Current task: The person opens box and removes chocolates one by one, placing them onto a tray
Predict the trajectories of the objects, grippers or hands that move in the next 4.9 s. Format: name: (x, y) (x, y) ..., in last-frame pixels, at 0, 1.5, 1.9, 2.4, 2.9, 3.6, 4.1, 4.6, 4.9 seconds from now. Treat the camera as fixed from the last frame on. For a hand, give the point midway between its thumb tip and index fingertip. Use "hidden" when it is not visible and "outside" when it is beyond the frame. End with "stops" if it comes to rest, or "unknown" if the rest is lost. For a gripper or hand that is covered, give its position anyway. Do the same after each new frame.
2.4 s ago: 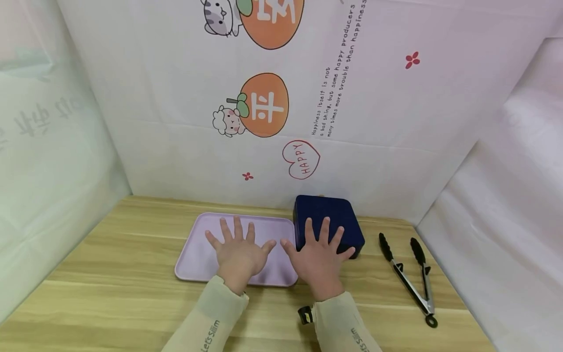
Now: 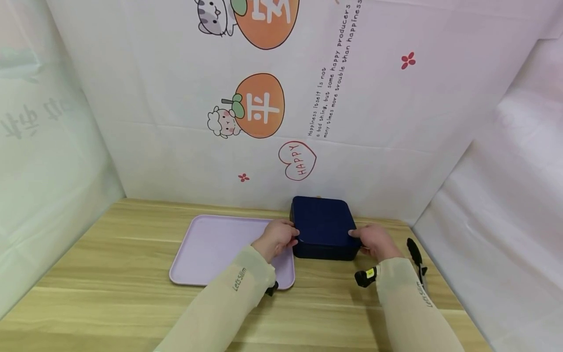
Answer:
navy blue box lid: (324, 222) (330, 226) (334, 241) (341, 258) (348, 288) (345, 308) (342, 309) (338, 303) (337, 300)
left hand: (302, 228) (300, 216) (304, 225) (307, 236) (314, 267) (312, 297) (314, 310) (311, 328) (311, 320)
right hand: (361, 231) (365, 231) (371, 237) (378, 251) (383, 280) (379, 301) (376, 302) (372, 295) (371, 292)

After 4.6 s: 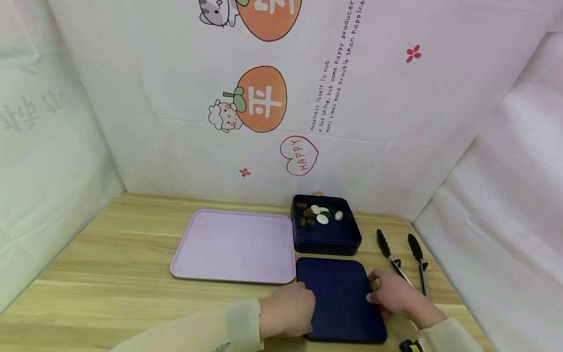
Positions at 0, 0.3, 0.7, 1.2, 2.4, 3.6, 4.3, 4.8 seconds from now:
left hand: (312, 323) (313, 315) (314, 309) (315, 306) (227, 253) (221, 265) (236, 272) (237, 274)
right hand: (373, 291) (372, 288) (371, 287) (371, 287) (371, 287) (372, 287) (372, 287) (381, 279)

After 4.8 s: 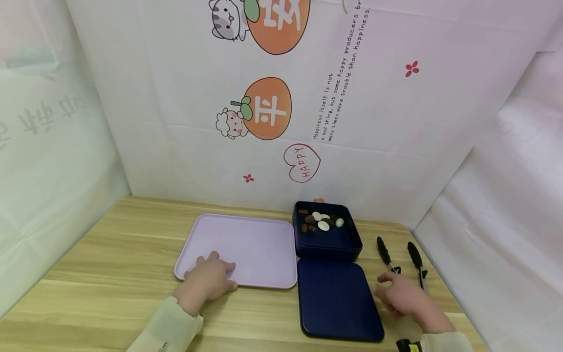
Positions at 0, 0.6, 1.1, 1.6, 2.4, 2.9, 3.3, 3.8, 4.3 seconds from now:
black and steel tongs: (407, 270) (411, 281) (415, 267) (420, 253) (454, 259) (447, 255) (455, 256) (464, 247) (457, 226)
right hand: (381, 284) (422, 307) unknown

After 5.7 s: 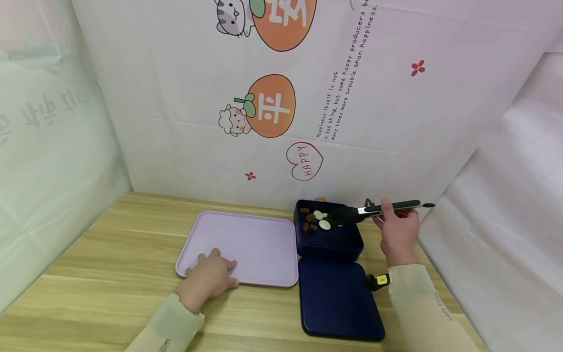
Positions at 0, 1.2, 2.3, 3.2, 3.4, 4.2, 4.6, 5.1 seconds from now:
black and steel tongs: (376, 210) (342, 210) (348, 212) (335, 196) (316, 196) (258, 204) (245, 204) (238, 205)
left hand: (242, 274) (242, 274) (241, 274) (231, 284) stops
right hand: (396, 200) (354, 200) (359, 202) (353, 184) (333, 183) (276, 192) (260, 192) (254, 194)

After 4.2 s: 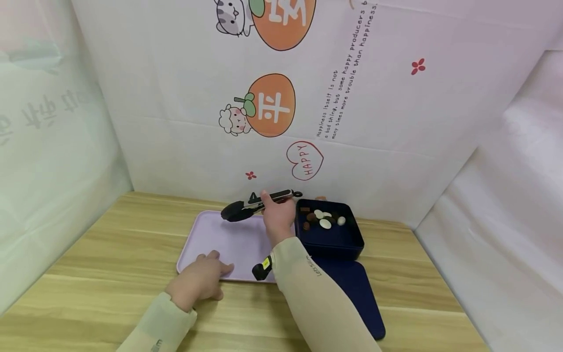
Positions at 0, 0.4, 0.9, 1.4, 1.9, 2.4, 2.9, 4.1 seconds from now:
black and steel tongs: (259, 203) (245, 204) (239, 205) (237, 207) (243, 204) (288, 183) (333, 178) (326, 198)
right hand: (276, 191) (260, 192) (254, 193) (249, 197) (256, 193) (301, 172) (339, 171) (335, 189)

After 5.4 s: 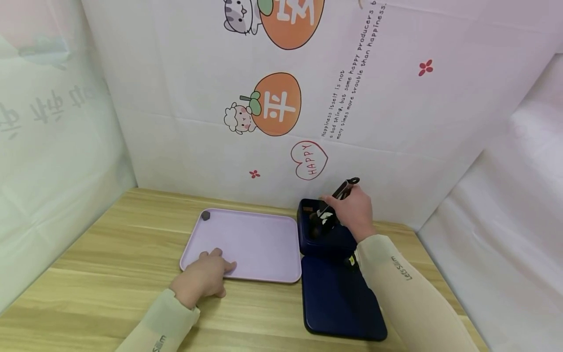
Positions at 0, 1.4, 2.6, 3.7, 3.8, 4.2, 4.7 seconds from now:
black and steel tongs: (333, 204) (345, 190) (259, 198) (251, 201) (253, 201) (271, 195) (315, 181)
right hand: (339, 196) (356, 178) (263, 194) (256, 197) (258, 197) (277, 191) (320, 176)

